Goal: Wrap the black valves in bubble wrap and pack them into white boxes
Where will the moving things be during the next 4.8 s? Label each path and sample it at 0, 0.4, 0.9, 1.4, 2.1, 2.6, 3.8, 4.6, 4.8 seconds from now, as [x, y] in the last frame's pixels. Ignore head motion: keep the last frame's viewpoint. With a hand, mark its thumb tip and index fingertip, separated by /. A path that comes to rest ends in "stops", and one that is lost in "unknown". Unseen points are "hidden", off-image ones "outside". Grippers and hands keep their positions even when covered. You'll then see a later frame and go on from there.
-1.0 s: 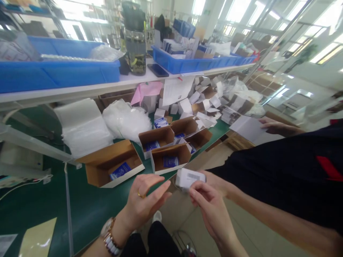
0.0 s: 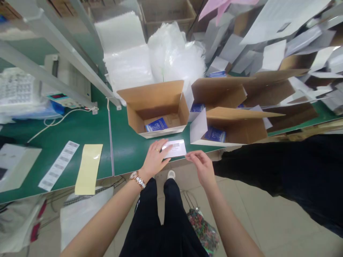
left hand: [169, 158]/[173, 147] [174, 161]/[176, 154] [168, 157]/[176, 155] [169, 158]/[176, 155] [170, 158]/[175, 153] [169, 159]/[174, 153] [169, 158]/[175, 153] [130, 160]/[127, 150] [87, 159]/[73, 157]
right hand: [191, 154]/[191, 156] [183, 152]/[183, 154] [181, 155]/[180, 158] [178, 156]/[178, 159] [177, 155]/[182, 150] [176, 156]/[176, 155] [174, 157]/[173, 161] [166, 184]/[162, 181] [130, 192]/[128, 191]

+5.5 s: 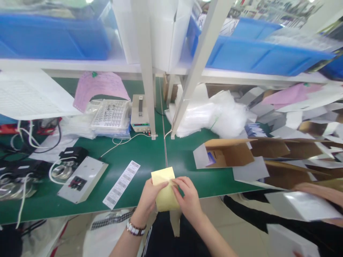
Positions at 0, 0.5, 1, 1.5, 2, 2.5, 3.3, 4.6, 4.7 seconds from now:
yellow sticker backing sheet: [165, 190] [176, 212] [186, 216] [201, 225] [197, 220] [187, 170] stops
clear seal sticker: hidden hidden hidden hidden hidden [226, 191] [249, 197] hidden hidden
left hand: [170, 182]/[168, 177] [184, 188]/[180, 186] [201, 193]/[194, 189] [219, 201]/[207, 195] [202, 196]/[194, 191] [205, 180]/[202, 189] [250, 195]/[246, 198] [235, 185]/[237, 185] [235, 185]/[237, 185]
right hand: [175, 186]/[171, 181] [181, 189]/[178, 188] [198, 195]/[194, 195] [215, 198]/[211, 202] [220, 192]/[217, 193] [231, 197]/[227, 194] [251, 195]/[250, 199] [243, 185]/[243, 188] [242, 185]/[243, 188]

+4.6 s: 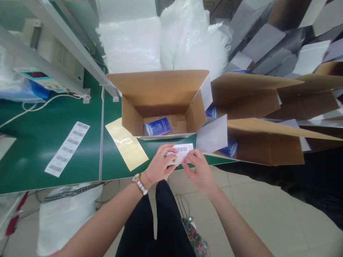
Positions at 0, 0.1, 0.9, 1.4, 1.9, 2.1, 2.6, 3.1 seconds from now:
right hand: [185, 162]/[184, 166] [185, 162]/[185, 166] [182, 159]/[190, 156] [187, 159]/[184, 161] [181, 166]/[177, 167] [184, 165]/[180, 166] [181, 163]/[180, 166] [184, 161]/[194, 161]

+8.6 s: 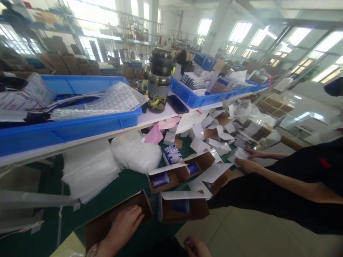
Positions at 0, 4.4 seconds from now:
white cardboard box with brown interior: [115, 223] [138, 224]
left hand: [138, 213]/[138, 217] [134, 199]/[135, 198]

